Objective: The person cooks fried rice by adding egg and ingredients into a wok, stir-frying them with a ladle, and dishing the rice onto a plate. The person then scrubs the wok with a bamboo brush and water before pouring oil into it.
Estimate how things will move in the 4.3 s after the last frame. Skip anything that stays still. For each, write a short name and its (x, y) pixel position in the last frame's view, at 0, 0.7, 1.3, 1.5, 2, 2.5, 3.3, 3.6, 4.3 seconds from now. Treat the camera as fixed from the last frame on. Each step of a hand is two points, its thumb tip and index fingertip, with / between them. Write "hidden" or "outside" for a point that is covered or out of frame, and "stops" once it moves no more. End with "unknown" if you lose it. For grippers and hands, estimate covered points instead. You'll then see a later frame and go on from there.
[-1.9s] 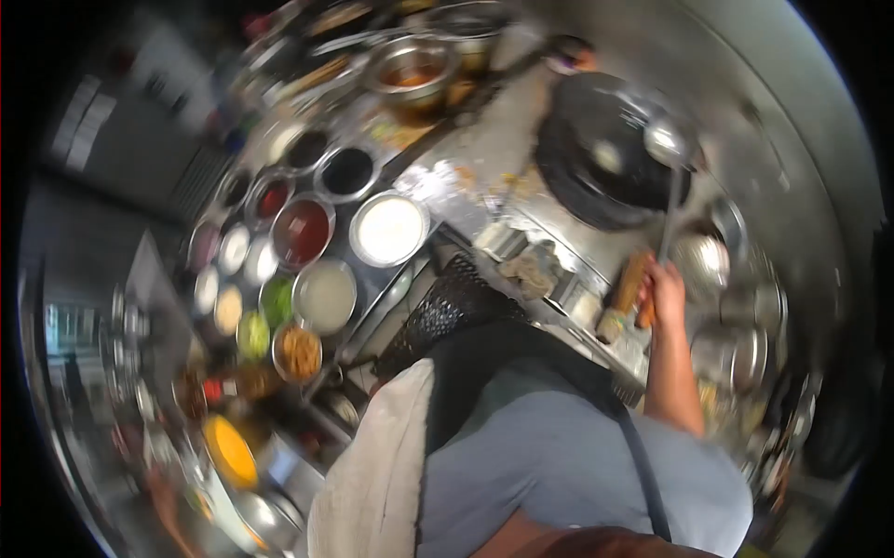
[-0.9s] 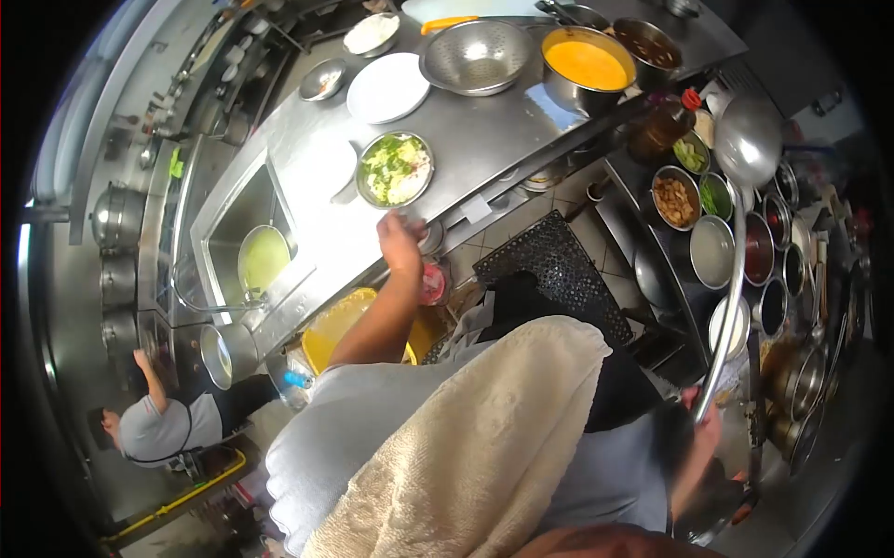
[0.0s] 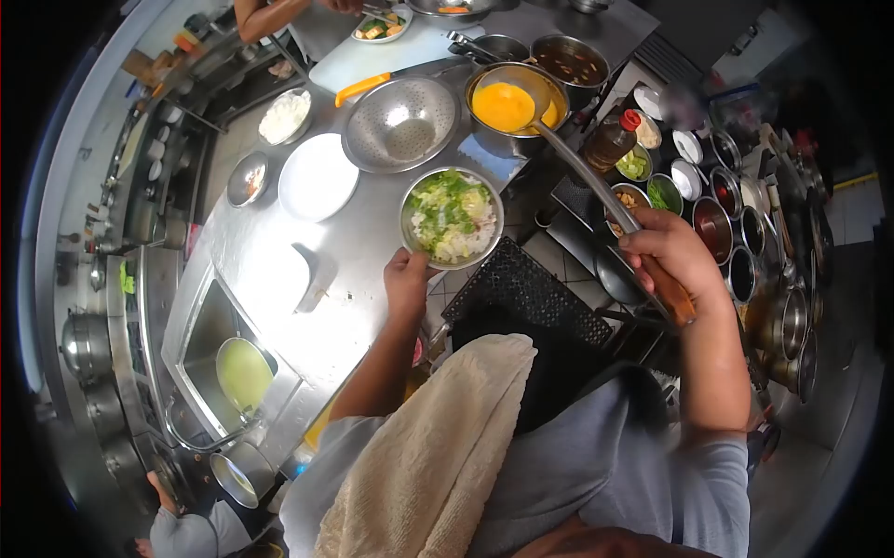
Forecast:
long steel ladle with wooden handle: (566, 153) (594, 145) (594, 182) (625, 246) (731, 456) (711, 517) (712, 501) (715, 503) (723, 504)
small steel ingredient bowl: (451, 218) (483, 189) (500, 183) (538, 204) (705, 339) (726, 424) (744, 405) (750, 404) (758, 399)
left hand: (422, 251)/(429, 254) (451, 216)/(457, 220) (469, 209)/(472, 211) (501, 216)/(504, 216) (683, 319)/(681, 321) (717, 399)/(715, 401) (734, 377)/(730, 379) (738, 378)/(735, 380) (744, 374)/(743, 377)
right hand: (625, 242)/(627, 243) (639, 261)/(640, 259) (664, 337)/(642, 298) (668, 420)/(652, 374) (659, 549)/(673, 516) (675, 528)/(674, 524) (682, 514)/(686, 513) (684, 521)/(686, 520) (690, 523)/(692, 523)

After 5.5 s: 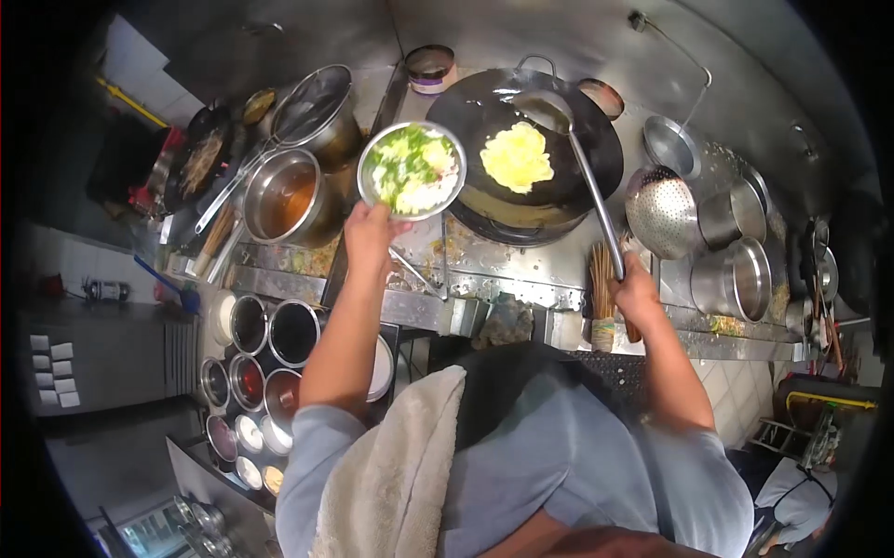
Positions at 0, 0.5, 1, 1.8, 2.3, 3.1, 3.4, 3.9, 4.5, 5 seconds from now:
long steel ladle with wooden handle: (583, 165) (600, 182) (586, 184) (594, 208) (611, 226) (574, 189) (599, 200) (641, 196) (603, 181) (576, 179)
small steel ingredient bowl: (411, 170) (516, 129) (480, 101) outside outside stops
plastic oil bottle with red cap: (319, 538) (319, 538) (319, 538) (319, 538) (328, 544) (256, 446) (385, 235) (401, 124) (452, 175) outside
left hand: (385, 202)/(389, 199) (495, 129)/(493, 124) (452, 127)/(446, 122) outside (361, 549)/outside (287, 444)/(228, 446) (400, 259)/(390, 188) (455, 116)/(464, 92) (482, 173)/(416, 130) (360, 546)/outside
right hand: (614, 278)/(616, 262) (621, 295)/(629, 289) (633, 307)/(635, 257) (637, 246)/(618, 219) (663, 272)/(641, 241) (627, 280)/(620, 238) (667, 286)/(654, 245) (684, 302)/(684, 261) (656, 267)/(649, 232) (665, 249)/(646, 215)

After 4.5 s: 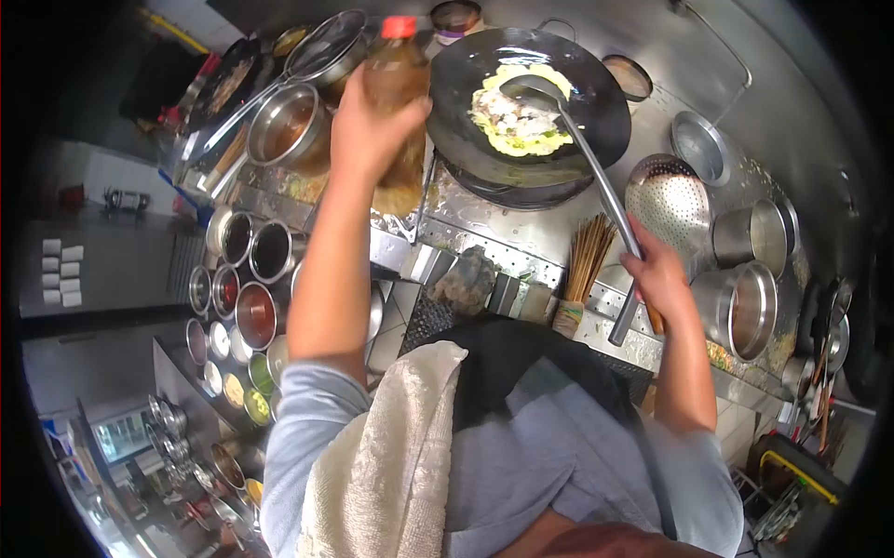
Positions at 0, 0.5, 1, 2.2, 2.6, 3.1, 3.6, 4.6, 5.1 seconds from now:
long steel ladle with wooden handle: (583, 145) (553, 139) (547, 124) (546, 163) (563, 151) (538, 153) (533, 156) (537, 132) (543, 128)
plastic oil bottle with red cap: (395, 112) (245, 476) (233, 496) (245, 435) (245, 435) hidden hidden hidden hidden
black wok: (528, 107) (528, 107) (528, 107) (528, 107) (528, 107) (522, 112) (500, 128) (519, 110) (518, 107)
gray-brown rag: (464, 280) (464, 280) (464, 280) (479, 276) (477, 212) (500, 206) (462, 260) (487, 206) (481, 201)
left hand: (421, 111)/(368, 69) (268, 458)/(254, 480) (250, 485)/(241, 510) (474, 277)/(460, 262) (442, 183)/(452, 192) (486, 179)/(495, 181) (454, 218)/(468, 214) (475, 171)/(485, 176) (461, 162)/(483, 167)
right hand: (627, 254)/(629, 214) (640, 235)/(629, 194) (591, 198)/(589, 164) (616, 263)/(614, 221) (600, 253)/(604, 213) (592, 307)/(602, 251) (567, 291)/(579, 244) (569, 192)/(566, 187) (590, 212)/(588, 170)

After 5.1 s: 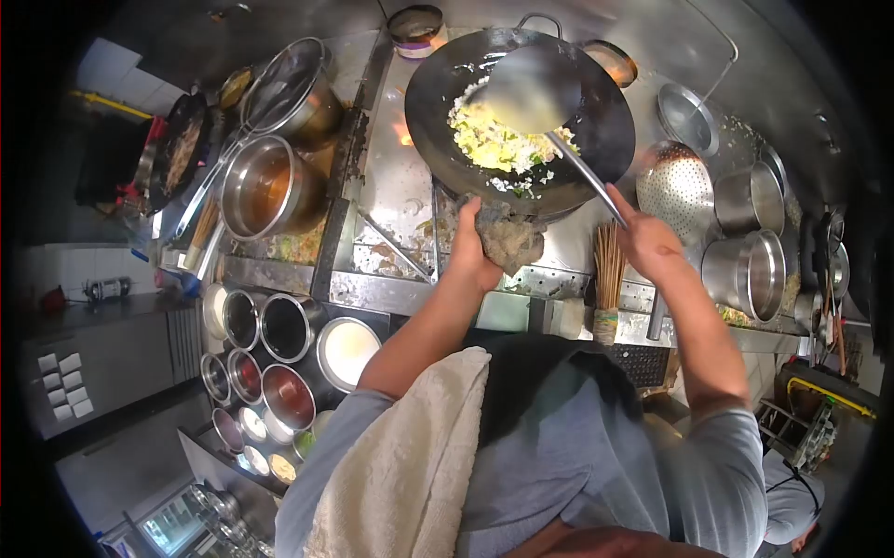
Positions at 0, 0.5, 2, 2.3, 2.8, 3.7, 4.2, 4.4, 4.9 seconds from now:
long steel ladle with wooden handle: (564, 149) (573, 227) (539, 140) (582, 176) (552, 136) (595, 173) (583, 169) (599, 211) (581, 170)
black wok: (520, 121) (506, 138) (517, 122) (513, 121) (516, 121) (520, 118) (510, 168) (519, 157) (507, 151)
gray-brown rag: (510, 237) (520, 255) (513, 238) (514, 239) (513, 238) (511, 233) (512, 323) (519, 278) (511, 287)
left hand: (485, 203)/(507, 202) (506, 228)/(517, 231) (504, 211)/(513, 211) (504, 212)/(511, 209) (502, 208)/(512, 211) (502, 208)/(513, 210) (502, 281)/(513, 269) (504, 265)/(514, 259) (497, 256)/(506, 252)
right hand: (627, 234)/(617, 189) (667, 357)/(653, 294) (618, 244)/(602, 197) (677, 276)/(654, 229) (633, 243)/(615, 191) (683, 304)/(670, 248) (638, 306)/(634, 256) (663, 356)/(665, 300) (630, 328)/(642, 269)

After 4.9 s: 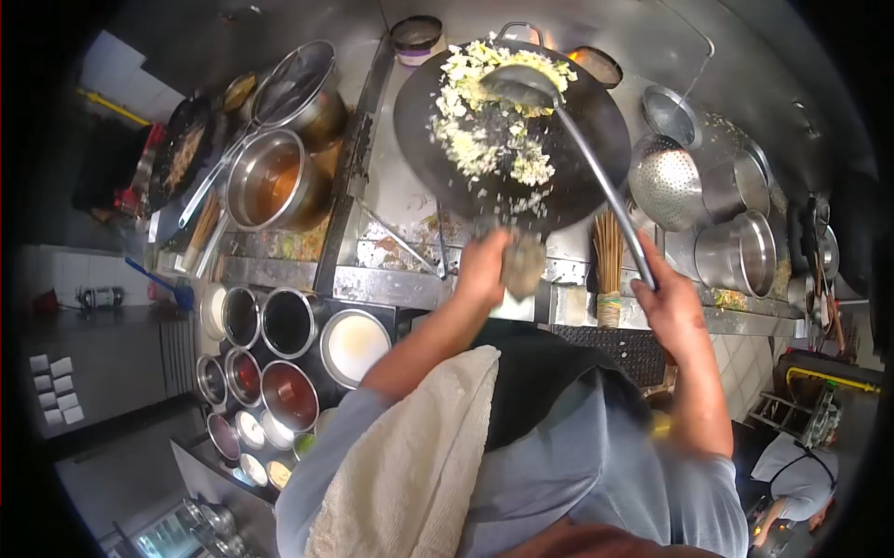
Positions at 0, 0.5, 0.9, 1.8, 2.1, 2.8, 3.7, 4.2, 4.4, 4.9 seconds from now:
long steel ladle with wooden handle: (583, 144) (548, 116) (578, 135) (562, 143) (585, 199) (549, 325) (552, 339) (536, 331) (538, 290) (536, 312)
black wok: (513, 135) (519, 110) (522, 110) (514, 145) (519, 139) (514, 294) (509, 305) (506, 299) (508, 297) (511, 293)
gray-brown rag: (521, 262) (518, 219) (517, 219) (525, 281) (528, 256) (514, 412) (509, 419) (505, 415) stops
left hand: (507, 232)/(515, 229) (508, 190)/(514, 187) (504, 182)/(522, 188) (513, 247)/(524, 240) (512, 229)/(522, 227) (504, 398)/(510, 383) (502, 398)/(508, 392) (495, 395)/(503, 388) stops
right hand: (640, 285)/(644, 229) (602, 189)/(588, 172) (630, 218)/(625, 190) (630, 263)/(615, 210) (674, 332)/(663, 272) (645, 410)/(632, 366) (627, 433)/(618, 387) (639, 418)/(621, 375) (613, 400)/(604, 353) (620, 405)/(610, 360)

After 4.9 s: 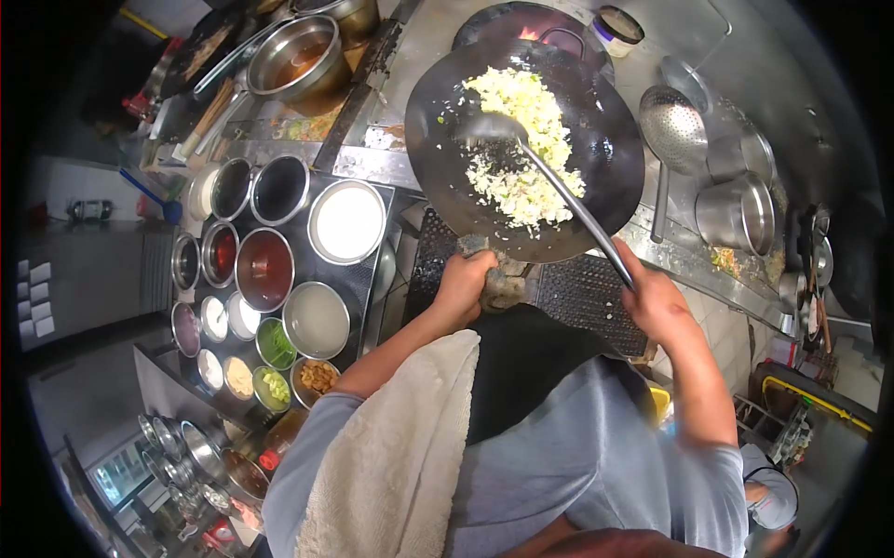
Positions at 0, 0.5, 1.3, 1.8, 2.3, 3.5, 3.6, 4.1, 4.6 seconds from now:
long steel ladle with wooden handle: (548, 173) (579, 179) (572, 147) (598, 148) (628, 218) (582, 197) (606, 200) (590, 212) (594, 219)
right hand: (630, 289)/(621, 235) (651, 290)/(646, 238) (635, 258)/(631, 206) (646, 271)/(648, 223) (689, 344)/(681, 291) (668, 299)/(658, 249) (688, 327)/(683, 274) (650, 340)/(652, 289) (660, 342)/(659, 294)

